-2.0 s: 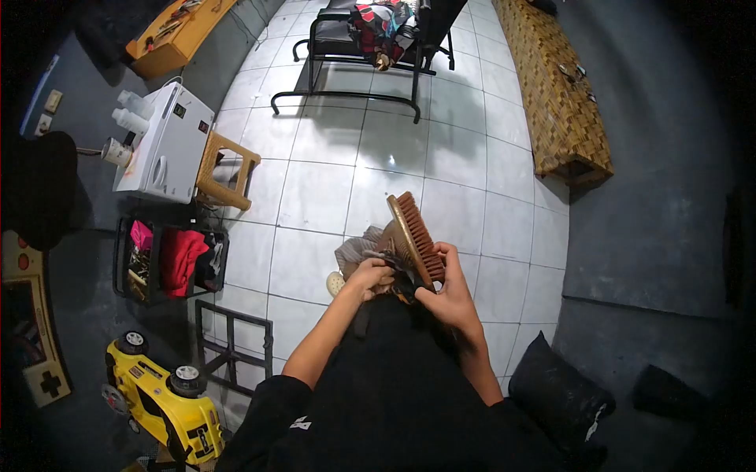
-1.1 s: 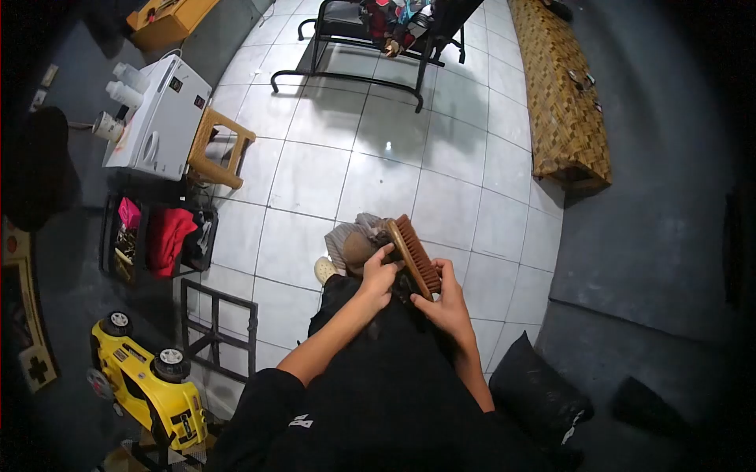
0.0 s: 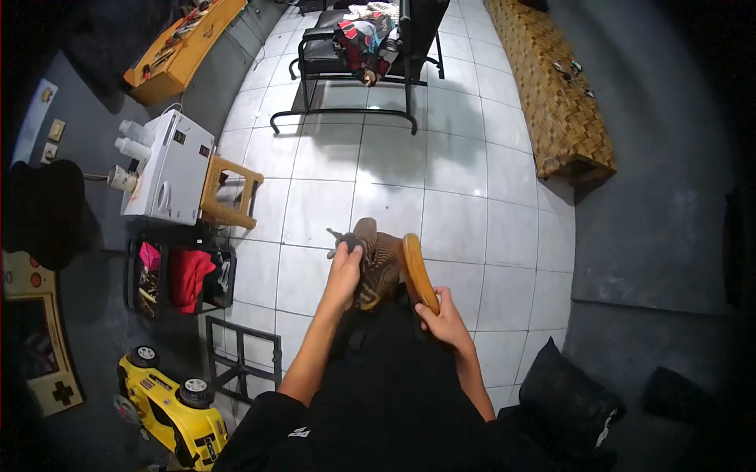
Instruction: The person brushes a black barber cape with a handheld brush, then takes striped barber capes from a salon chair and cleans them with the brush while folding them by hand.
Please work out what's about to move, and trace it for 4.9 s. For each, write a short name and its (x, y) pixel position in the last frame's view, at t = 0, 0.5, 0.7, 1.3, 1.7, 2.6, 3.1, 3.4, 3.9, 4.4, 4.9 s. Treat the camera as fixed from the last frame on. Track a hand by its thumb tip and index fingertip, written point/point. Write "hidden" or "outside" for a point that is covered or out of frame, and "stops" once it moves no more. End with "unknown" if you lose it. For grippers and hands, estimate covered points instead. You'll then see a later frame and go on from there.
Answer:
wooden hand brush: (419, 275) (412, 215) (356, 249) (318, 247) (358, 279) (347, 229) (397, 275) (424, 192) (417, 286) (364, 241) (404, 214)
brown striped barber cape: (374, 265) (369, 268) (345, 279) (270, 297) (204, 331) (280, 310) (304, 279) (369, 264) (329, 271) (330, 274) (335, 259)
left hand: (356, 245)/(363, 241) (371, 252)/(378, 250) (300, 272)/(313, 249) (256, 298)/(269, 284) (173, 318)/(184, 303) (247, 290)/(259, 278) (238, 250)/(245, 203) (333, 240)/(336, 209) (269, 231)/(279, 181) (317, 229)/(332, 220) (312, 235)/(315, 203)
right hand: (424, 299)/(428, 284) (432, 260)/(414, 282) (384, 271)/(388, 272) (339, 293)/(328, 300) (364, 295)/(382, 297) (368, 261)/(366, 281) (405, 281)/(412, 288) (436, 241)/(425, 267) (423, 294)/(430, 299) (380, 287)/(371, 302) (422, 250)/(412, 271)

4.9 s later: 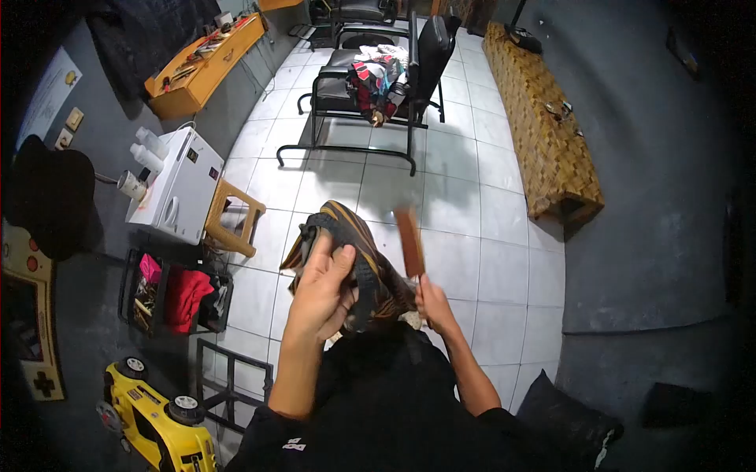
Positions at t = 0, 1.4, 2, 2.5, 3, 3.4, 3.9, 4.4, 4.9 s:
wooden hand brush: (410, 244) (407, 297) (392, 312) (380, 244) (366, 285) (358, 310) (421, 224) (381, 228) (357, 248)
brown striped barber cape: (364, 269) (342, 272) (336, 271) (345, 242) (348, 259) (341, 262) (360, 269) (358, 292) (365, 305)
left hand: (348, 245)/(347, 221) (325, 243)/(293, 199) (313, 234)/(278, 193) (357, 226)/(314, 188) (323, 220)/(281, 192) (305, 216)/(262, 191) (339, 239)/(311, 225) (341, 262)/(327, 265) (361, 282)/(354, 270)
right hand: (426, 277)/(415, 297) (419, 313)/(428, 320) (411, 332)/(417, 335) (391, 290)/(388, 316) (407, 284)/(406, 301) (370, 314)/(375, 321) (387, 291)/(392, 270) (380, 295)/(384, 270) (404, 297)/(400, 274)

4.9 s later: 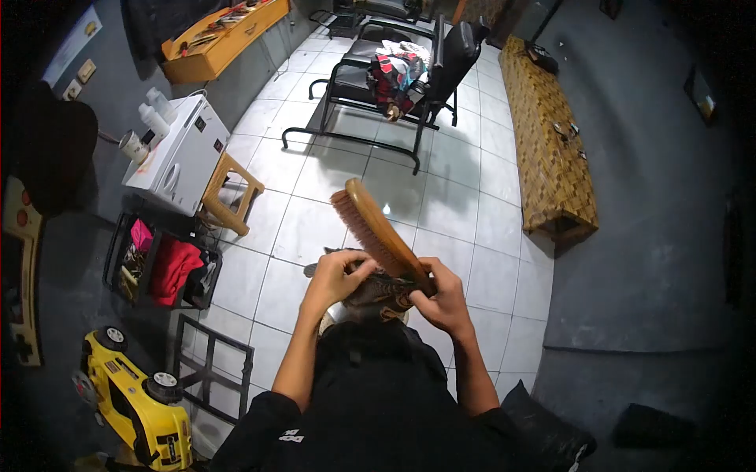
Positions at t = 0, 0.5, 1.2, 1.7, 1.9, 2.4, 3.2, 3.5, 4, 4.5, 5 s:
wooden hand brush: (378, 234) (507, 207) (436, 230) (397, 313) (397, 267) (325, 238) (386, 220) (433, 207) (462, 160) (396, 301) (412, 272)
brown striped barber cape: (378, 293) (411, 275) (419, 274) (391, 282) (381, 293) (298, 286) (305, 308) (309, 299) (376, 263) (424, 206) (436, 231)
left hand: (375, 269)/(368, 256) (416, 253)/(416, 268) (410, 223)/(415, 236) (369, 227)/(365, 213) (389, 277)/(382, 247) (346, 344)/(356, 329) (290, 331)/(298, 298) (283, 311)/(295, 303) (378, 250)/(380, 259) (391, 143)/(409, 149) (429, 173)/(431, 177)
right hand: (419, 288)/(418, 264) (492, 252)/(472, 266) (452, 267)/(437, 287) (399, 316)/(405, 317) (404, 292)/(407, 294) (342, 301)/(337, 291) (353, 285)/(358, 274) (360, 281)/(369, 269) (419, 230)/(428, 231) (405, 309)/(410, 316) (399, 273)/(383, 284)

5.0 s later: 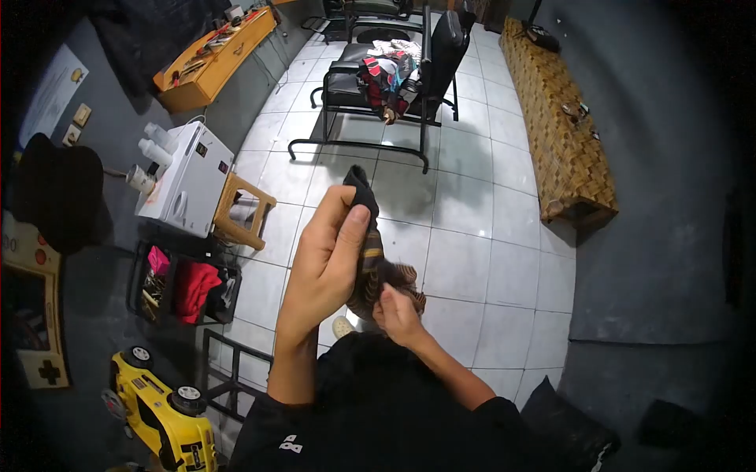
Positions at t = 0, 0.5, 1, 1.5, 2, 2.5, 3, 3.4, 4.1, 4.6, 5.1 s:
wooden hand brush: (410, 284) (422, 239) (410, 316) (379, 266) (414, 231) (401, 307) (396, 237) (409, 306) (405, 318) (358, 238) (397, 238)
brown striped barber cape: (378, 269) (379, 296) (334, 291) (358, 279) (354, 266) (336, 278) (361, 257) (338, 285) (327, 272) (349, 258) (340, 268)
left hand: (362, 208)/(372, 208) (373, 248)/(392, 243) (297, 207)/(313, 200) (347, 226)/(316, 196) (363, 257)/(329, 185) (325, 238)/(280, 177) (381, 265)/(337, 183) (319, 248)/(259, 185) (307, 242)/(241, 193) (340, 244)/(249, 211) (321, 243)/(240, 209)
right hand: (383, 293)/(371, 303) (443, 274)/(428, 297) (419, 323)/(431, 330) (383, 298)/(372, 299) (433, 266)/(420, 291) (413, 317)/(417, 321) (404, 297)/(388, 319) (418, 315)/(426, 324) (415, 324)/(423, 332) (368, 299)/(364, 299) (417, 279)/(407, 297)

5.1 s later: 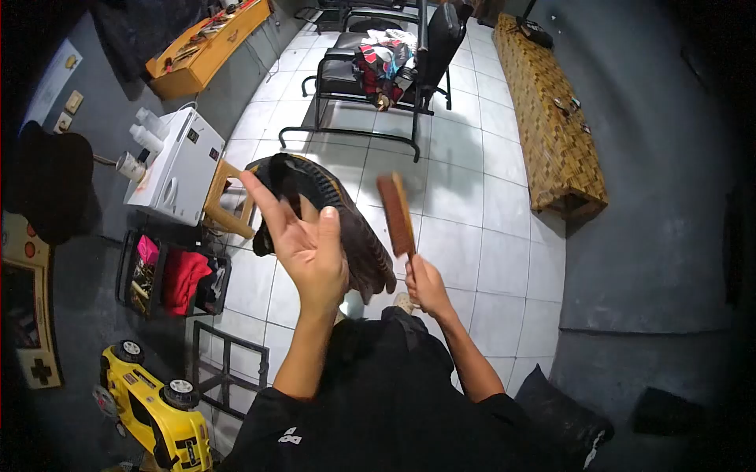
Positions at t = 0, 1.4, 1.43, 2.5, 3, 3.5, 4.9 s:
wooden hand brush: (397, 217) (408, 287) (408, 278) (459, 195) (410, 295) (389, 229) (430, 207)
brown striped barber cape: (352, 236) (359, 231) (359, 230) (387, 230) (373, 241) (388, 230) (402, 269)
left hand: (333, 210)/(248, 175) (342, 206)/(272, 158) (344, 206)/(276, 156) (374, 228)/(351, 154) (354, 221)/(321, 160) (397, 242)/(367, 163) (393, 249)/(379, 236)
right hand: (418, 258)/(407, 277) (417, 296)/(422, 308) (419, 289)/(422, 301) (441, 255)/(429, 268) (418, 302)/(421, 309) (382, 273)/(383, 264) (434, 268)/(419, 288)

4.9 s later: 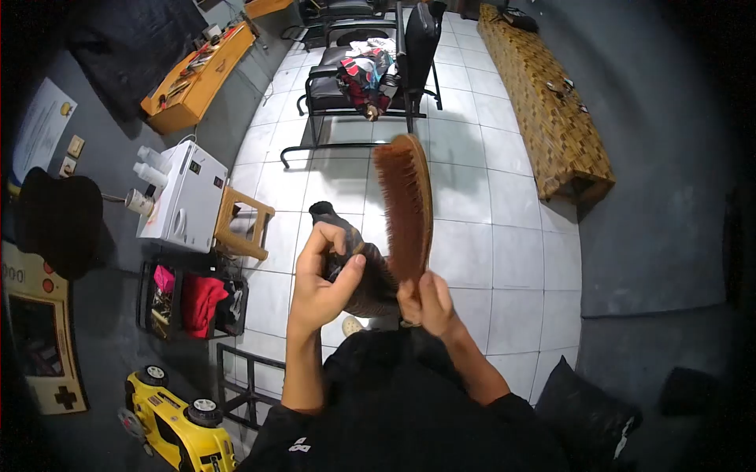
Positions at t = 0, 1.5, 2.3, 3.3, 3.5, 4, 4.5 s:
wooden hand brush: (405, 212) (401, 232) (394, 217) (336, 214) (392, 305) (354, 248) (389, 273)
brown striped barber cape: (371, 277) (378, 282) (369, 284) (344, 293) (304, 275) (331, 292) (324, 293)
left hand: (362, 259)/(344, 248) (355, 226)/(350, 222) (358, 253)/(349, 238) (357, 260)/(361, 244) (312, 227)/(301, 210) (319, 260)/(316, 259) (292, 282)/(286, 261)
right hand: (415, 272)/(404, 294) (420, 270)/(412, 285) (414, 260)/(403, 277) (400, 261)/(398, 288) (409, 310)/(421, 310) (396, 286)/(397, 304) (413, 294)/(419, 301)

